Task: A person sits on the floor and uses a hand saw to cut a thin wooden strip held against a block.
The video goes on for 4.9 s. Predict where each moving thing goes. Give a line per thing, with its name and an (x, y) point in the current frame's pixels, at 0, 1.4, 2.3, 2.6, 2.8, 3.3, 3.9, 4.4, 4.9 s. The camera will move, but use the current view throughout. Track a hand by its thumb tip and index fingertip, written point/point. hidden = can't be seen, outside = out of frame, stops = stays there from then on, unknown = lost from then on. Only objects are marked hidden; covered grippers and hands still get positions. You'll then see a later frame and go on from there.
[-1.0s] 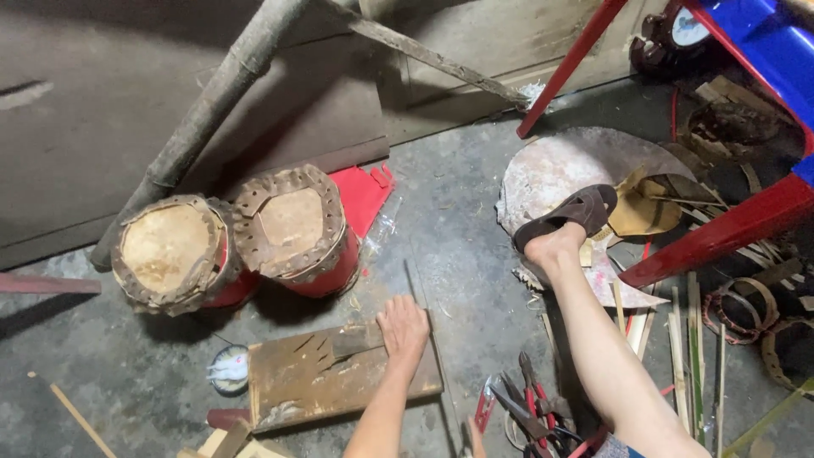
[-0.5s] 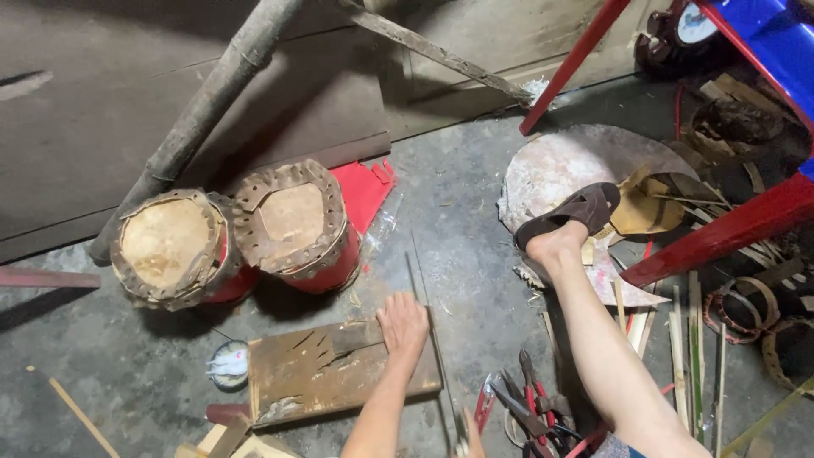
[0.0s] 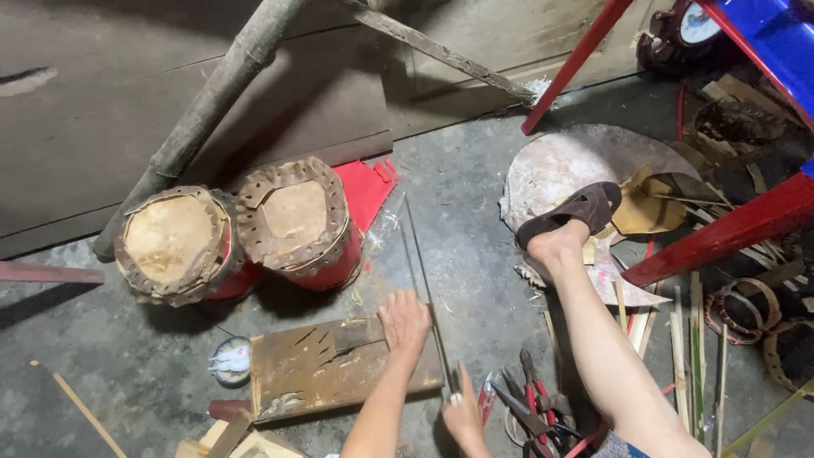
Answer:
hand saw: (429, 299) (440, 359) (437, 328) (441, 343) (432, 302) (440, 340) (436, 328) (430, 309) (437, 331)

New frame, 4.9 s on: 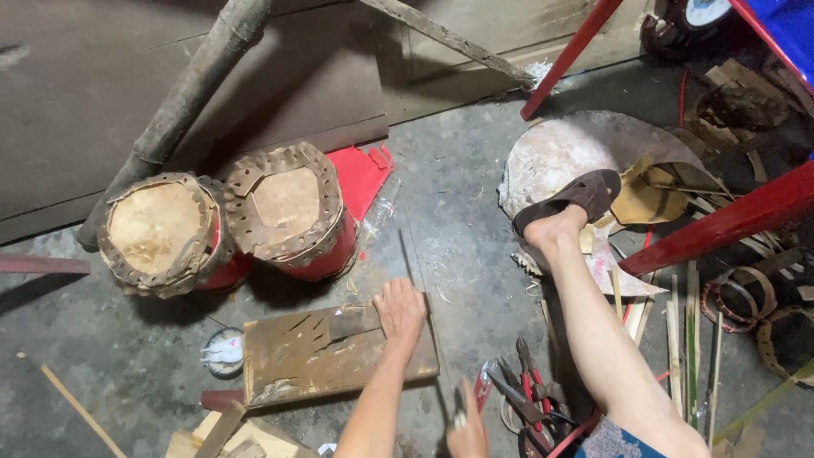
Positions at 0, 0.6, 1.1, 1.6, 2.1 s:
hand saw: (434, 324) (429, 309) (425, 323) (430, 332) (437, 321)
left hand: (412, 290)/(411, 294) (410, 290)/(409, 293) (399, 286)/(393, 287) (256, 360)/(250, 368) (277, 365)/(244, 365)
right hand: (578, 186)/(558, 183) (579, 186)/(556, 182) (577, 182)/(559, 179) (588, 189)/(558, 178) (597, 190)/(565, 179)

